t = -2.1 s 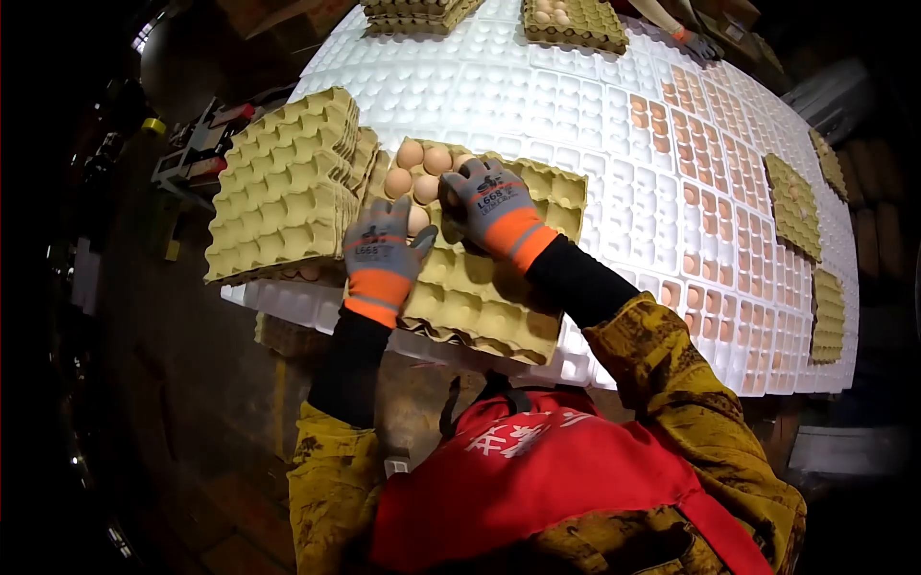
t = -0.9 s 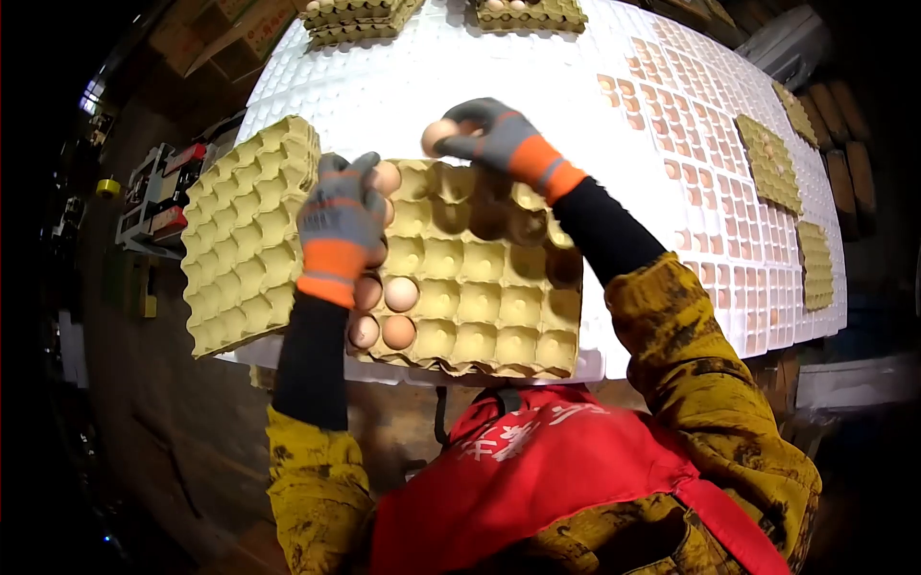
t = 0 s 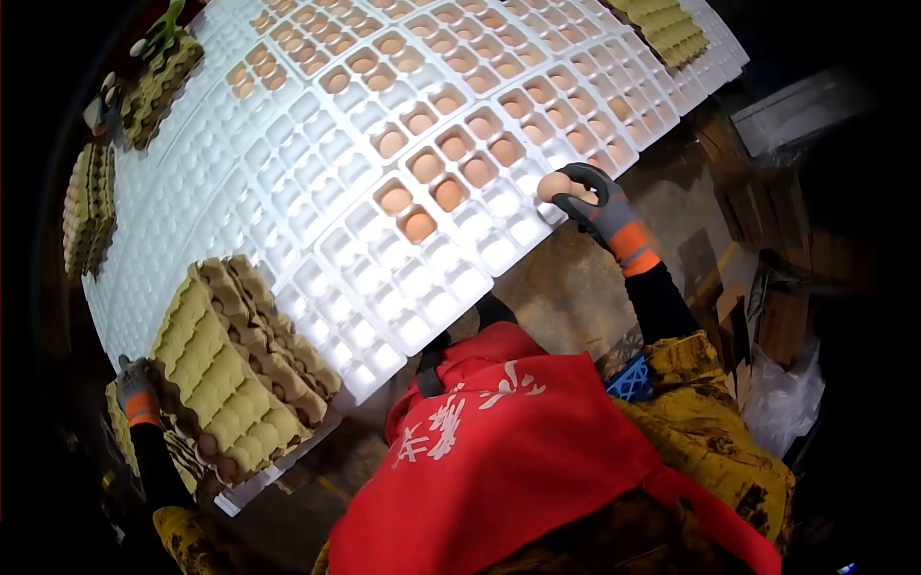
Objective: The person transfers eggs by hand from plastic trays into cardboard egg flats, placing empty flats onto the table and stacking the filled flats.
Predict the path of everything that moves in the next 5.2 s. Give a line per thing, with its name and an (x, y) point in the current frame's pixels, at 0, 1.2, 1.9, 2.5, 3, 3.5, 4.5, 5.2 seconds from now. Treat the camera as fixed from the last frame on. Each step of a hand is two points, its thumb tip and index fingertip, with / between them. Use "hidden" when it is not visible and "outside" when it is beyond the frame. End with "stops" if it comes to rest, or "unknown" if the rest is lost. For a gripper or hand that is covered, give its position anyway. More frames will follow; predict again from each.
handful of brown eggs: (566, 188) (533, 176) hidden hidden hidden hidden hidden hidden
handful of brown eggs: hidden hidden hidden (171, 438) (133, 401) (140, 396) (534, 219) (523, 224)
handful of brown eggs: hidden hidden (202, 497) (207, 502) (212, 487) (181, 487) (478, 266) (445, 279)
left hand: (141, 372)/(143, 367) (468, 252)/(458, 223) (361, 356)/(324, 324) (215, 495)/(202, 490) (218, 480)/(202, 483) (187, 492)/(168, 477) (501, 274)/(479, 246) (448, 289)/(444, 260)
right hand: (553, 200)/(558, 178) (547, 159)/(540, 135) (465, 167)/(451, 140) (160, 447)/(162, 441) (130, 423)/(124, 410) (140, 421)/(136, 388) (539, 236)/(533, 209) (564, 178)/(550, 157)

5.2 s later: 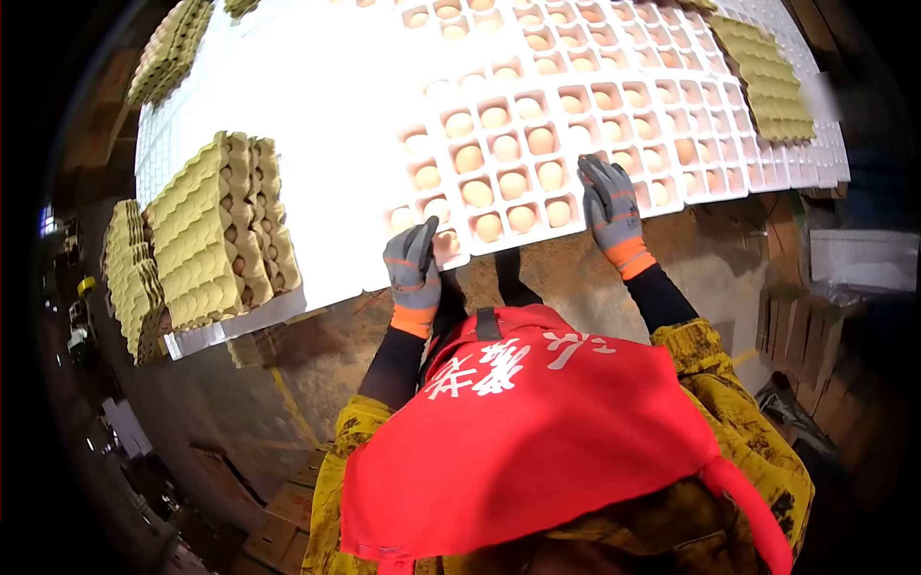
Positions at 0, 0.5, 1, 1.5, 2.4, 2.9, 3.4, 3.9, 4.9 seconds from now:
yellow-green cardboard egg flat: (194, 241) (194, 241) (163, 236) (100, 317) (121, 285) stops
handful of brown eggs: hidden hidden hidden hidden hidden (231, 297) (231, 297) (231, 297) (239, 275)
handful of brown eggs: hidden hidden hidden hidden hidden (189, 323) (189, 323) (189, 323) (175, 308)
left hand: (422, 247)/(429, 219) (187, 323)/(160, 328) (160, 356)/(145, 341) (124, 402)/(115, 395) (101, 363)/(92, 359) (119, 352)/(102, 327) (96, 293)/(77, 258) unknown
right hand: (587, 192)/(581, 165) (375, 182)/(360, 142) (184, 223)/(185, 168) (67, 270)/(61, 263) (81, 321)/(64, 288) unknown

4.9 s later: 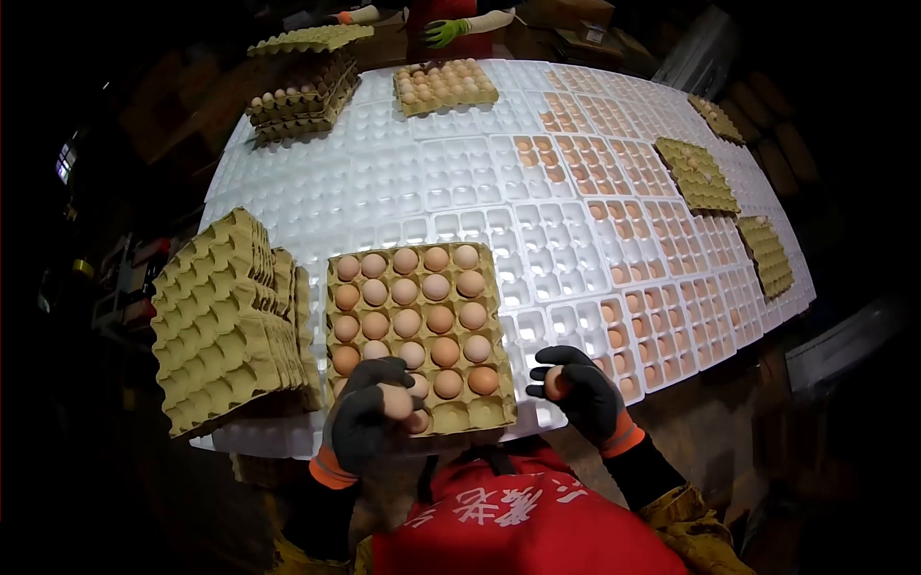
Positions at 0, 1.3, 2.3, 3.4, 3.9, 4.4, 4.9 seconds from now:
handful of brown eggs: (555, 382) (523, 280) (516, 177) hidden hidden hidden hidden
handful of brown eggs: (400, 402) (422, 266) (437, 182) (437, 182) (437, 182) (437, 182) hidden
handful of brown eggs: hidden hidden hidden (472, 278) (499, 236) (533, 199) (539, 192)
handful of brown eggs: hidden hidden hidden (430, 273) (399, 232) (446, 175) (470, 183)
left hand: (404, 405)/(405, 375) (440, 262)/(433, 243) (413, 188)/(418, 168) (433, 284)/(435, 259) (420, 244)/(414, 217) (458, 188)/(448, 173) (469, 185)/(470, 167)
right hand: (559, 375)/(536, 358) (530, 266)/(515, 255) (528, 166)/(520, 148) (478, 288)/(481, 257) (487, 248)/(484, 222) (527, 196)/(534, 190) (546, 173)/(545, 168)

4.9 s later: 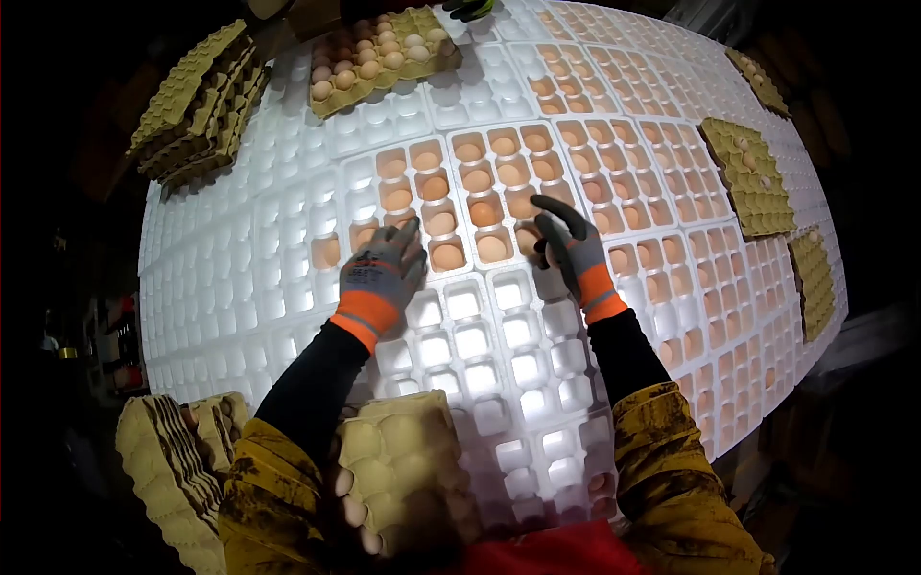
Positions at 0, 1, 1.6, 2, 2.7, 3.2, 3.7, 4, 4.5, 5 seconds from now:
handful of brown eggs: hidden outside outside (406, 566) (425, 546) (528, 283) (549, 285) stops
handful of brown eggs: hidden outside outside (300, 558) (319, 541) (453, 295) (427, 306) stops
handful of brown eggs: hidden hidden hidden hidden hidden hidden hidden hidden (336, 526) (323, 477)
handful of brown eggs: hidden hidden hidden hidden hidden hidden hidden hidden (312, 525) (282, 480)
left hand: (408, 256)/(407, 220) outside outside outside/(309, 568) (331, 563)/(312, 548) (465, 317)/(446, 291) (401, 304)/(412, 277) (312, 367)/(302, 321) (329, 537)/(313, 517) (301, 490)/(291, 477)
right hand: (540, 220)/(537, 204) outside outside outside/(381, 571) outside/(420, 541) (524, 306)/(538, 277) (576, 267)/(571, 239) (544, 356)/(540, 318) (343, 542)/(323, 515) (339, 499)/(323, 465)

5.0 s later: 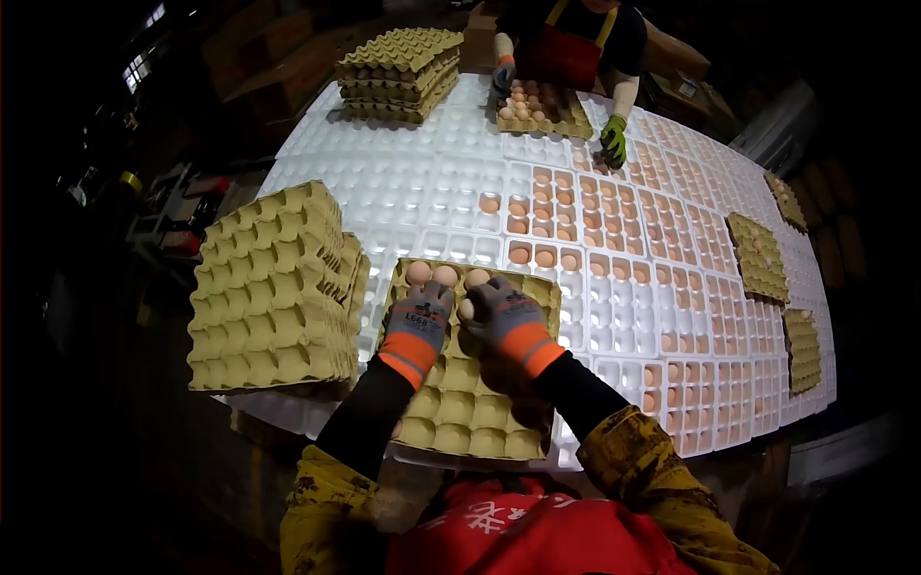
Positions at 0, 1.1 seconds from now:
handful of brown eggs: (472, 299) (666, 310)
handful of brown eggs: (429, 295) (594, 259)
left hand: (436, 312)/(443, 293) (593, 279)/(589, 251)
right hand: (474, 321)/(477, 291) (657, 314)/(663, 305)

